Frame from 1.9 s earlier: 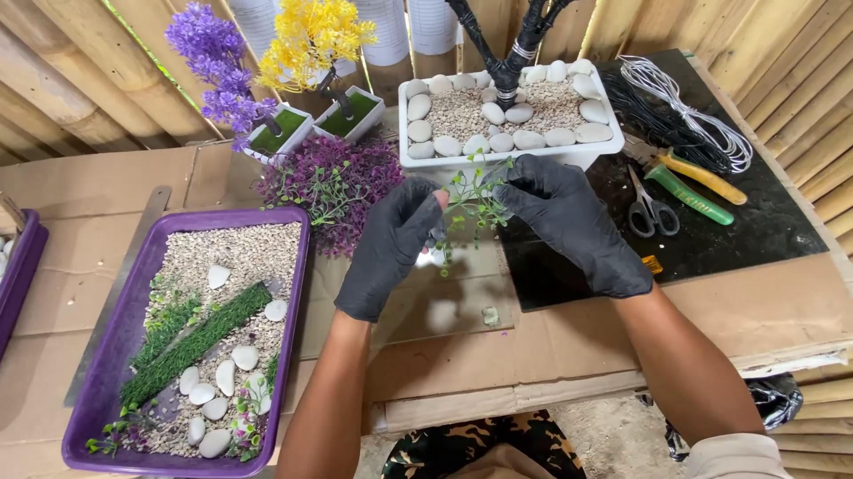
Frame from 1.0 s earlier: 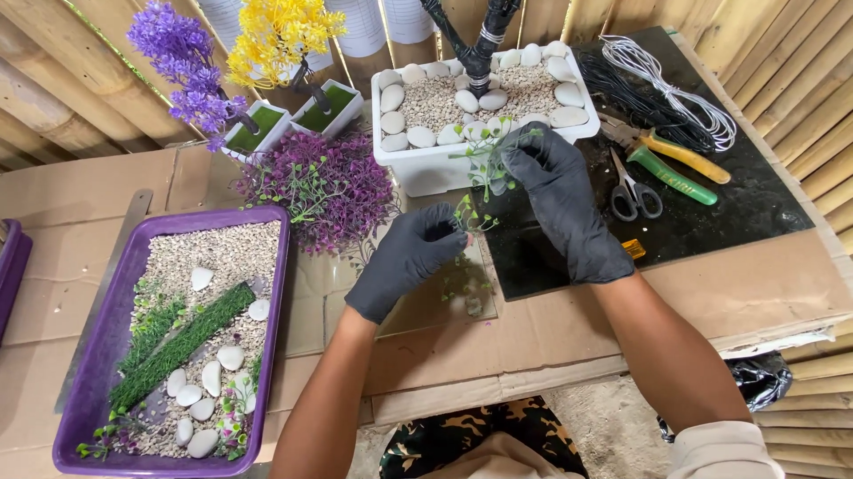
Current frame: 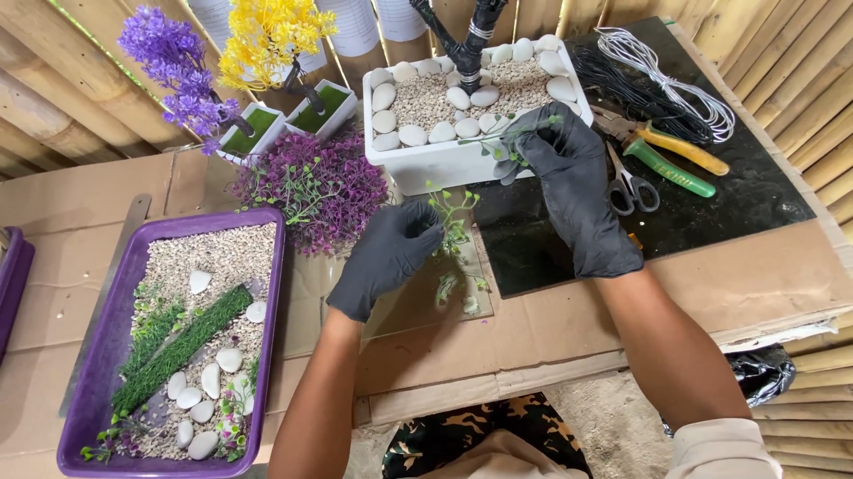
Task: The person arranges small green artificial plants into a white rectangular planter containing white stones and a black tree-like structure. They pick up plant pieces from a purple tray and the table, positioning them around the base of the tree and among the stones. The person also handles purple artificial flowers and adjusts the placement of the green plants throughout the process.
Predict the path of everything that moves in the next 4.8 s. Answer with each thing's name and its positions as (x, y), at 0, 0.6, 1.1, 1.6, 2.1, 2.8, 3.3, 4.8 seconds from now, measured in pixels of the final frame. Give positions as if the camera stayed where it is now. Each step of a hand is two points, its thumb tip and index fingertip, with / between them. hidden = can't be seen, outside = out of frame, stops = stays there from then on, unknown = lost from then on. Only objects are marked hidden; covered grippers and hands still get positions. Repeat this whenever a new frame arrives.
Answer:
green artificial sprig: (507, 138) (517, 121) (552, 21) (525, 26) (526, 31) (513, 35) stops
left hand: (444, 230)/(438, 237) (471, 135)/(472, 128) (483, 46)/(477, 35) (425, 44)/(410, 38) outside/(424, 21) (444, 6)/(422, 36) (440, 6)/(422, 37) (445, 6)/(433, 55)
right hand: (515, 135)/(504, 137) (512, 130)/(518, 106) (519, 39)/(530, 34) (497, 51)/(510, 45) (494, 51)/(507, 46) (486, 55)/(498, 32) (490, 56)/(518, 14) (486, 58)/(508, 20)

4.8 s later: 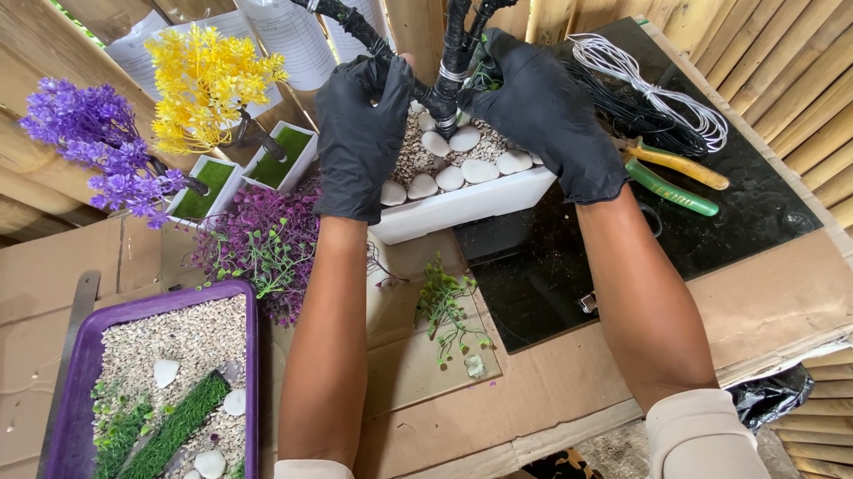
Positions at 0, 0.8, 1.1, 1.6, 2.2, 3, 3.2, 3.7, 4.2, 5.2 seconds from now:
green artificial sprig: (482, 69) (486, 96) (486, 96) (486, 96) (486, 96) (486, 96) (486, 96) (486, 96) hidden hidden
green artificial sprig: hidden hidden hidden hidden (416, 277) (376, 247) (359, 249) (350, 114) (388, 86) (385, 102)
branching green artificial sprig: hidden hidden hidden hidden hidden (471, 250) (485, 244) (498, 273) stops
left hand: (407, 53)/(399, 105) (387, 40)/(399, 60) (346, 44)/(311, 133) (426, 316)/(414, 312) (424, 293)/(410, 290) (376, 270)/(380, 275) (346, 264)/(347, 261) (397, 137)/(379, 150) (400, 113)/(392, 118) (403, 110)/(391, 123)
right hand: (459, 94)/(478, 49) (512, 62)/(518, 21) (532, 55)/(535, 9) (450, 240)/(452, 236) (410, 277)/(406, 239) (440, 251)/(405, 191) (438, 258)/(411, 214) (500, 107)/(490, 90) (483, 106)/(479, 93) (477, 109)/(472, 92)

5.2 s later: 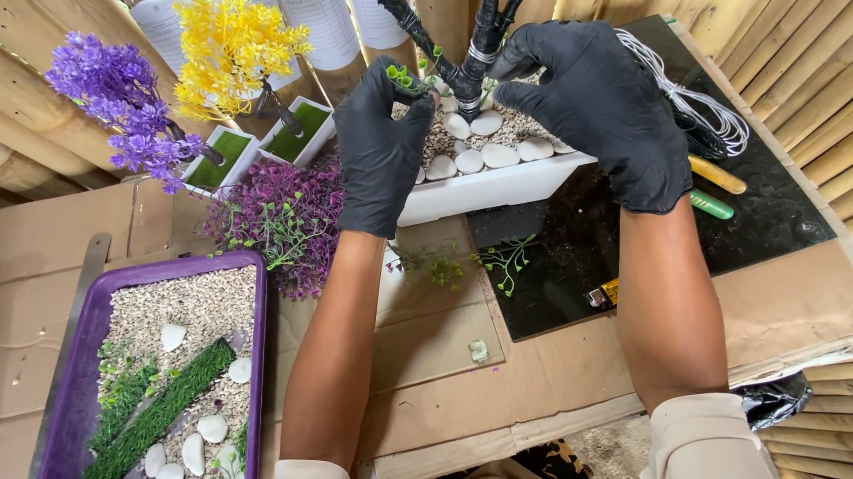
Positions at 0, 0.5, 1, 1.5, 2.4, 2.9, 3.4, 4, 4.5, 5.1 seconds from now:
green artificial sprig: (412, 76) (417, 75) (428, 105) (442, 101) (443, 108) (443, 106) (423, 105) (446, 142) (458, 147) (452, 149)
left hand: (429, 86)/(417, 98) (428, 92)/(423, 95) (433, 109)/(432, 90) (440, 105)/(432, 91) (452, 102)/(436, 98) (449, 108)/(437, 87) (447, 88)/(437, 99) (450, 95)/(435, 116) (448, 98)/(426, 118) (443, 97)/(428, 118)
right hand: (502, 90)/(499, 72) (503, 90)/(499, 70) (488, 103)/(486, 80) (482, 107)/(489, 88) (473, 98)/(485, 82) (470, 99)/(476, 81) (468, 99)/(473, 82) (472, 102)/(481, 89) (470, 101)/(477, 86) (471, 101)/(480, 77)

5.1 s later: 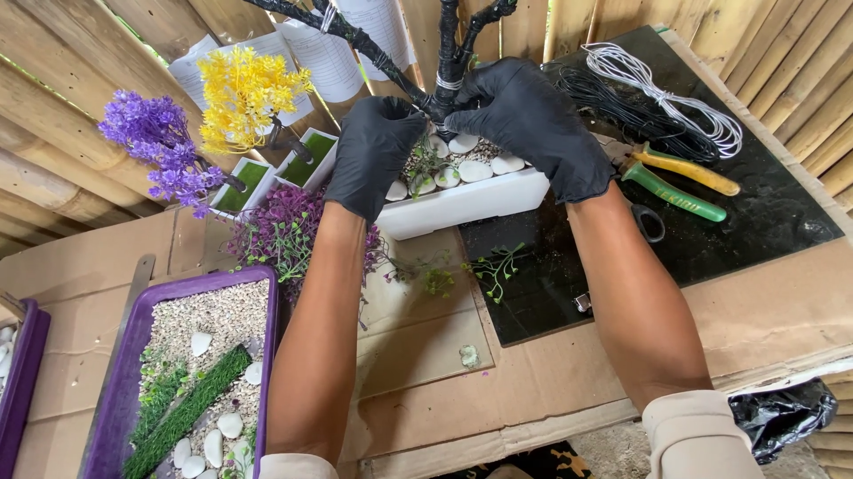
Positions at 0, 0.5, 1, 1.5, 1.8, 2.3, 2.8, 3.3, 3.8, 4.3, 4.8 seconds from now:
green artificial sprig: (429, 275) (429, 275) (429, 275) (444, 290) (441, 261) (391, 172) (439, 94) (442, 74) (412, 117) (438, 129) (436, 137)
left hand: (420, 119)/(408, 139) (416, 117)/(399, 143) (383, 149)/(351, 196) (420, 289)/(422, 300) (423, 262)/(429, 264) (362, 172)/(343, 127) (443, 118)/(440, 114) (411, 121)/(401, 128) (403, 119)/(410, 114) (402, 114)/(366, 137) (374, 73)/(374, 83)
right hand: (445, 122)/(453, 100) (442, 121)/(447, 108) (480, 120)/(479, 107) (414, 247)/(411, 229) (437, 261)/(415, 214) (396, 190)/(404, 179) (429, 115)/(437, 97) (436, 101)/(456, 84) (413, 90)/(409, 73) (448, 127)/(454, 122) (447, 128)/(463, 135)

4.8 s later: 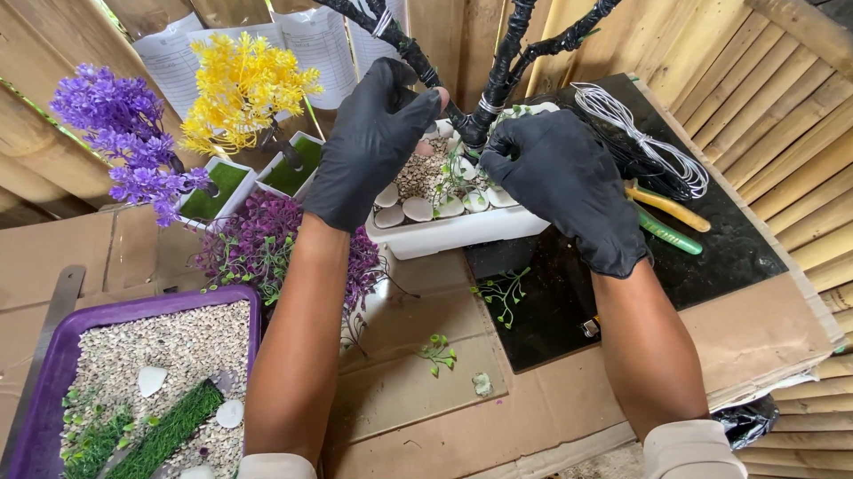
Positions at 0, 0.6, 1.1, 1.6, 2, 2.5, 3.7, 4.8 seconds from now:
green artificial sprig: (473, 160) (470, 164) (471, 169) (474, 175) (474, 181) (470, 178) (494, 182) (494, 182)
left hand: (438, 88)/(425, 98) (452, 99)/(448, 115) (453, 102)/(442, 129) (455, 103)/(443, 130) (450, 104)/(440, 127) (449, 104)/(445, 123) (450, 100)/(435, 126) (441, 124)/(421, 134)
right hand: (485, 152)/(497, 160) (486, 152)/(495, 152) (483, 154)/(491, 151) (482, 149)/(488, 152) (483, 147)/(483, 167) (474, 137)/(494, 167) (479, 137)/(497, 131) (512, 293)/(507, 260)

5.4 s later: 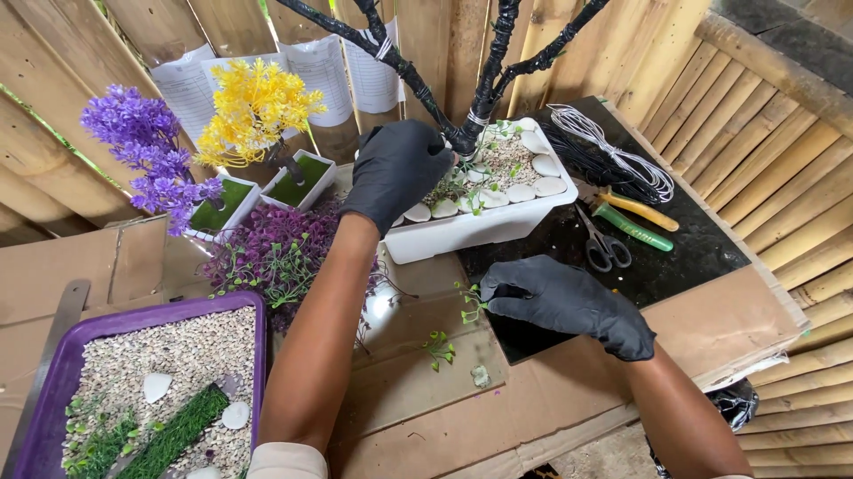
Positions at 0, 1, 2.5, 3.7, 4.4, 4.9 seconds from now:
branching green artificial sprig: (473, 301) (472, 274) (544, 149) (516, 160) stops
left hand: (453, 156)/(439, 157) (441, 131)/(430, 140) (473, 137)/(441, 157) (452, 125)/(449, 140) (450, 126)/(454, 133) (449, 126)/(447, 139)
right hand: (490, 304)/(479, 284) (486, 276)/(478, 257) (516, 144)/(511, 132) (524, 163)/(492, 147) (536, 170)/(496, 147) (523, 155)/(494, 144)

